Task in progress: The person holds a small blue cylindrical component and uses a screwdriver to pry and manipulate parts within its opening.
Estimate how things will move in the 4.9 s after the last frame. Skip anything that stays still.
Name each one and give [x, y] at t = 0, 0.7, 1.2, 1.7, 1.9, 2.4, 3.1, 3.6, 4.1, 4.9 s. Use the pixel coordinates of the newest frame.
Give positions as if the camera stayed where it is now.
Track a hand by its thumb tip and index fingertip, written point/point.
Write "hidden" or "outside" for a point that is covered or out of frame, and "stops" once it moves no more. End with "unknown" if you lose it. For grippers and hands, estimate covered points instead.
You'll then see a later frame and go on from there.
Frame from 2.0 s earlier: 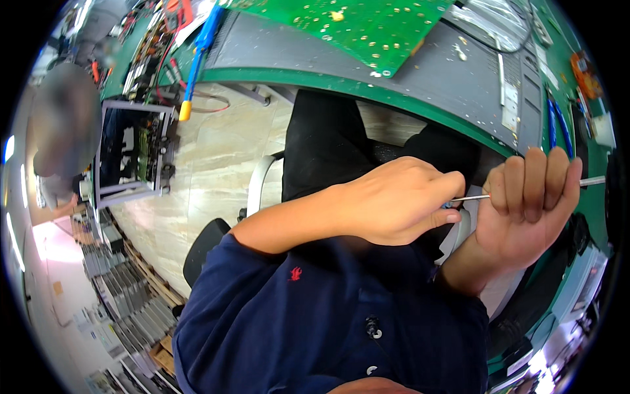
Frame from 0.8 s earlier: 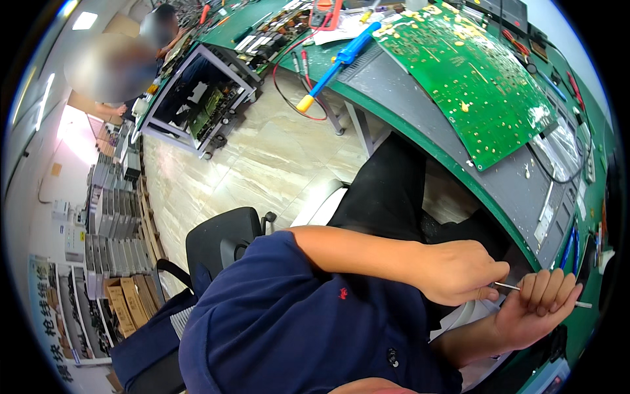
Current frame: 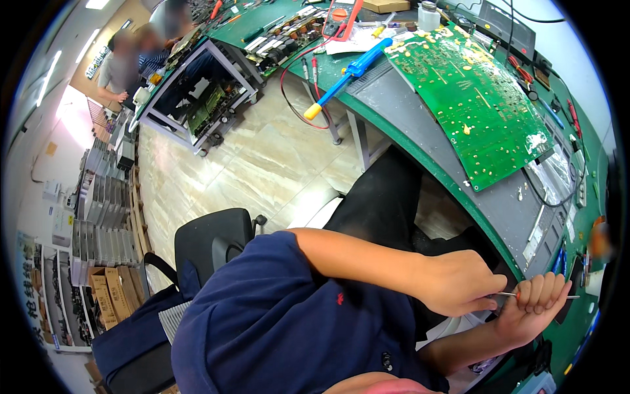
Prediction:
small blue cylindrical component: hidden [474, 291] [469, 298] [469, 298] [469, 297] [475, 285] [473, 279] [483, 266] [485, 266] [518, 239]
orange double-ended screwdriver: [537, 295] [530, 301] [530, 301] [527, 306] [527, 304] [531, 303] [543, 328] [548, 318] [533, 320] [561, 288]
left hand: [486, 310]/[483, 291] [472, 305]/[482, 294] [470, 312]/[470, 301] [471, 312]/[471, 302] [471, 310]/[471, 302] [482, 294]/[474, 292] [476, 292]/[478, 286] [483, 289]/[488, 269] [487, 286]/[496, 269] [519, 262]/[516, 253]
right hand: [568, 281]/[548, 305] [568, 300]/[541, 309] [560, 301]/[549, 303] [558, 309]/[544, 308] [558, 307]/[542, 307] [559, 312]/[543, 306] [564, 346]/[552, 341] [563, 332]/[570, 330] [547, 354]/[556, 349] [576, 319]/[570, 287]

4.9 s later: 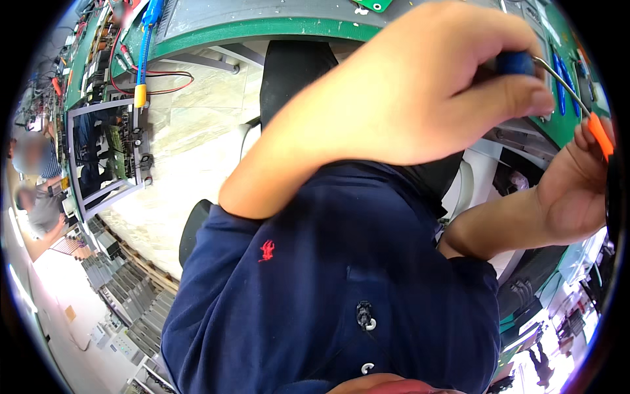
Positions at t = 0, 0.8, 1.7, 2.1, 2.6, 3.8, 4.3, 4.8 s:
small blue cylindrical component: [514, 64] [458, 113] [417, 65] [422, 87] [435, 71] [451, 83] [456, 93] [443, 97]
orange double-ended screwdriver: [602, 138] [593, 220] [570, 201] [573, 189] [579, 194] [582, 216] [585, 223] [566, 169]
left hand: [540, 112]/[521, 90] [468, 144]/[479, 80] [427, 73]/[442, 47] [426, 97]/[443, 75] [446, 88]/[452, 63] [461, 101]/[488, 77] [473, 120]/[479, 68] [460, 106]/[468, 85]

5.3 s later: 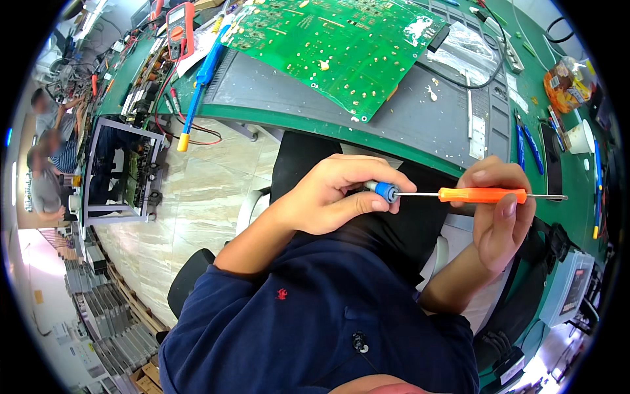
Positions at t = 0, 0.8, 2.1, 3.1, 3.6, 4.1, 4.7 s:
small blue cylindrical component: [385, 191] [390, 185] [393, 186] [388, 178] [397, 177] [390, 175] [387, 181]
orange double-ended screwdriver: [482, 195] [481, 186] [509, 198] [471, 192] [479, 194] [521, 207] [492, 230]
left hand: [388, 207]/[409, 188] [395, 189]/[407, 181] [395, 192]/[411, 180] [393, 184]/[405, 169] [396, 177]/[407, 167] [396, 185]/[403, 159] [396, 196]/[393, 161]
right hand: [510, 194]/[481, 178] [497, 169]/[472, 171] [539, 190]/[508, 173] [486, 175]/[459, 172] [497, 175]/[473, 174] [544, 216]/[522, 175] [489, 244]/[493, 200]

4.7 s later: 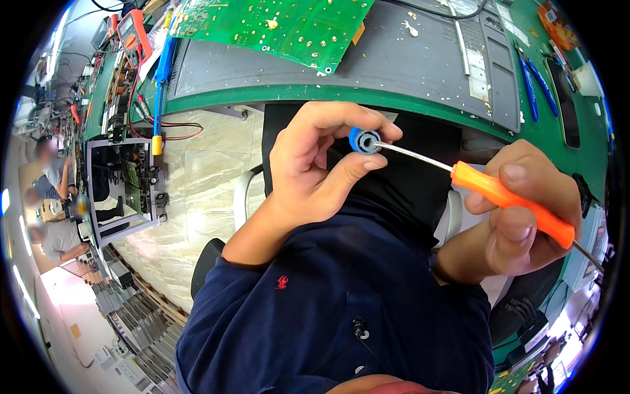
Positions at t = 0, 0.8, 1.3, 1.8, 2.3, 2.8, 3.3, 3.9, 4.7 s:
small blue cylindrical component: [364, 141] [359, 137] [375, 164] [317, 104] [299, 90] hidden hidden [296, 87] [318, 102]
orange double-ended screwdriver: [514, 203] [475, 203] [486, 220] [435, 182] [405, 192] [402, 219] [403, 217] [431, 235] [438, 234]
left hand: [381, 158]/[367, 114] [371, 149]/[358, 119] [390, 166]/[381, 143] [283, 106]/[342, 86] [272, 85]/[308, 68] [271, 89]/[317, 98] [282, 81]/[314, 105] [246, 70]/[316, 66] [317, 116]/[353, 103]
right hand: [511, 223]/[513, 157] [456, 194]/[456, 161] [469, 214]/[466, 189] [411, 179]/[413, 131] [389, 186]/[386, 132] [379, 196]/[372, 165] [387, 198]/[376, 167] [406, 249]/[417, 177] [415, 218]/[411, 180]

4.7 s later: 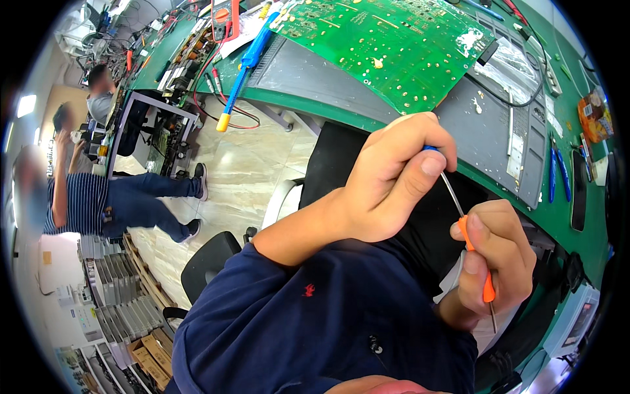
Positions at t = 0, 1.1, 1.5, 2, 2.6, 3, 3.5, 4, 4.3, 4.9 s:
small blue cylindrical component: [431, 150] [432, 157] [427, 163] [433, 193] [426, 154] [426, 169] [431, 176] [452, 171] [453, 180] [450, 185]
orange double-ended screwdriver: [477, 258] [488, 258] [488, 259] [504, 260] [509, 254] [515, 263] [511, 266] [566, 202] [565, 193] [541, 200]
left hand: [440, 161]/[445, 158] [415, 131]/[450, 149] [438, 181]/[447, 148] [446, 210]/[452, 184] [416, 141]/[445, 158] [404, 137]/[441, 155] [417, 152]/[441, 164] [453, 177]/[461, 161] [457, 183]/[465, 172] [452, 191]/[452, 183]
right hand: [462, 247]/[471, 218] [482, 252]/[489, 224] [481, 243]/[486, 222] [494, 254]/[492, 231] [498, 247]/[508, 219] [507, 274]/[516, 232] [502, 277]/[513, 240] [557, 198]/[574, 175] [550, 199]/[577, 178] [523, 198]/[541, 192]

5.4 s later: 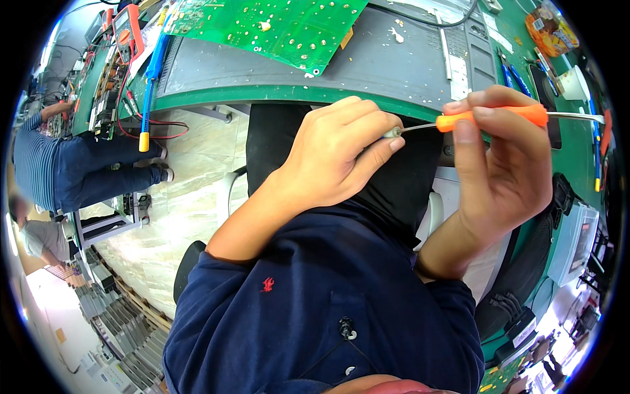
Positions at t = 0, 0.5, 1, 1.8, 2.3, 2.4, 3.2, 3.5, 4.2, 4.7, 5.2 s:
small blue cylindrical component: [392, 133] [398, 143] [399, 145] [418, 151] [408, 171] [402, 177] [384, 171] [384, 171] [411, 162] [428, 130] [442, 99]
orange double-ended screwdriver: [492, 118] [481, 134] [486, 135] [497, 158] [490, 175] [485, 181] [512, 186] [510, 184] [493, 171] [503, 160] [522, 106]
left hand: [391, 139]/[391, 127] [400, 151]/[396, 144] [398, 152]/[394, 147] [415, 161]/[408, 154] [406, 181]/[391, 189] [404, 184]/[383, 197] [400, 182]/[394, 193] [401, 184]/[394, 191] [412, 174]/[401, 170] [425, 166]/[411, 158] [441, 109]/[443, 93]
right hand: [469, 122]/[483, 101] [475, 124]/[504, 98] [468, 102]/[499, 121] [502, 107]/[518, 146] [497, 130]/[509, 166] [496, 135]/[507, 171] [529, 148]/[538, 176] [515, 140]/[535, 171] [499, 118]/[514, 165] [512, 114]/[520, 150] unknown

